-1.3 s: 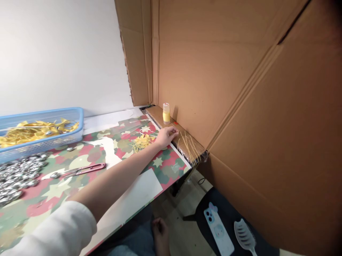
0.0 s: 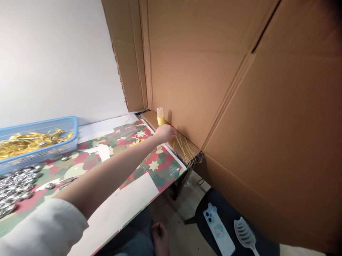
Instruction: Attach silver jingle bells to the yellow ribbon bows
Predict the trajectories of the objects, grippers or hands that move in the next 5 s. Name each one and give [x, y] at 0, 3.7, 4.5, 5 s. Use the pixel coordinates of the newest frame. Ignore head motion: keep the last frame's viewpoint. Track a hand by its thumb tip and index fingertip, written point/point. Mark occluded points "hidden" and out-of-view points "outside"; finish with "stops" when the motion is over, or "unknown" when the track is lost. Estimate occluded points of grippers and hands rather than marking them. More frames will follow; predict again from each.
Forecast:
needle with yellow thread: [174, 142] hidden outside outside
right hand: [152, 228]/[151, 231] outside outside outside

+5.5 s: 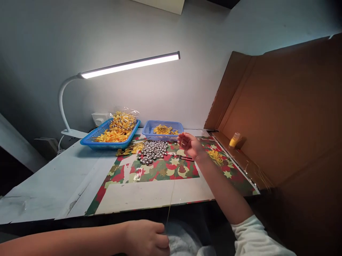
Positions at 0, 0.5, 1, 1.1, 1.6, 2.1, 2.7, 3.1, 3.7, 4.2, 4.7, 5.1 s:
needle with yellow thread: [175, 178] [184, 178] [184, 180] [184, 181] [183, 184] [183, 188] [183, 188] [183, 188] [182, 192] stops
yellow ribbon bow: hidden hidden hidden [136, 149] [143, 141] [168, 153] [163, 154] [165, 157] stops
yellow ribbon bow: hidden hidden hidden hidden [148, 140] [158, 148] stops
left hand: outside/[155, 254] [161, 255]/outside [136, 147]/[137, 149] [133, 150]/[133, 151] [141, 144]/[142, 145] [167, 151]/[167, 153] [166, 156]/[164, 152] [163, 155]/[166, 153] [166, 158]/[165, 150] stops
right hand: [184, 134]/[183, 133] [196, 129]/[198, 130] [186, 140]/[186, 141] [181, 144]/[182, 145] [171, 151]/[171, 152] [172, 150]/[172, 150] [172, 152]/[172, 153] [172, 153]/[171, 154] [169, 157]/[167, 159] stops

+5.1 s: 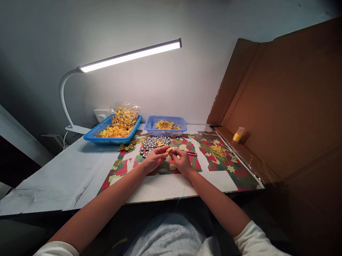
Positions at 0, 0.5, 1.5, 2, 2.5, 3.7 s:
needle with yellow thread: [184, 188] [184, 187] [185, 185] [184, 186] [211, 129] [180, 146]
yellow ribbon bow: [169, 151] [168, 150] [168, 159] [169, 162] [169, 159] [168, 159]
left hand: [169, 155]/[169, 147] [167, 152]/[168, 146] [170, 159]/[172, 154] [170, 162]/[173, 156] [169, 163]/[173, 157] [179, 143]/[179, 141]
right hand: [170, 153]/[169, 157] [169, 151]/[169, 154] [171, 154]/[169, 153] [169, 156]/[168, 157] [244, 101]/[240, 104] [182, 146]/[182, 149]

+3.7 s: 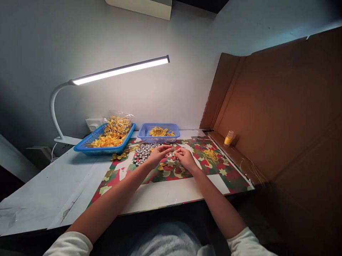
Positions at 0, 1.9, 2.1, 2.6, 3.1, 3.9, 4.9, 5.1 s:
needle with yellow thread: [173, 153] [175, 150] [175, 144] [174, 135] [168, 134] [188, 126] [181, 129] [167, 145]
yellow ribbon bow: [161, 166] [161, 166] [161, 166] [161, 166] [162, 167] [182, 172] [162, 151] [163, 153]
left hand: [171, 149]/[172, 148] [201, 196]/[209, 182] [229, 237]/[253, 233] outside [163, 169]/[159, 171] [173, 166]/[166, 167] [164, 154]/[163, 153] [163, 155]/[161, 156]
right hand: [174, 153]/[175, 155] [174, 148]/[174, 148] [174, 142]/[175, 142] [173, 131]/[175, 132] [171, 124]/[172, 126] [190, 108]/[188, 108] [184, 117]/[185, 121] [169, 142]/[170, 147]

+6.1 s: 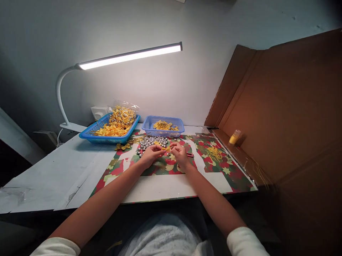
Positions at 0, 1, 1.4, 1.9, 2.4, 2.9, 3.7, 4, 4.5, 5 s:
needle with yellow thread: [168, 149] [168, 148] [168, 148] [167, 149] [168, 149] [168, 149] [177, 135] [216, 120] [200, 134] [172, 151]
right hand: [171, 150]/[174, 156] [170, 151]/[173, 157] [170, 152]/[172, 157] [167, 152]/[170, 158] [169, 150]/[169, 155] [168, 151]/[169, 149] [183, 126]/[182, 130] [238, 91]/[235, 98] [204, 124]/[204, 126] [169, 151]/[170, 157]

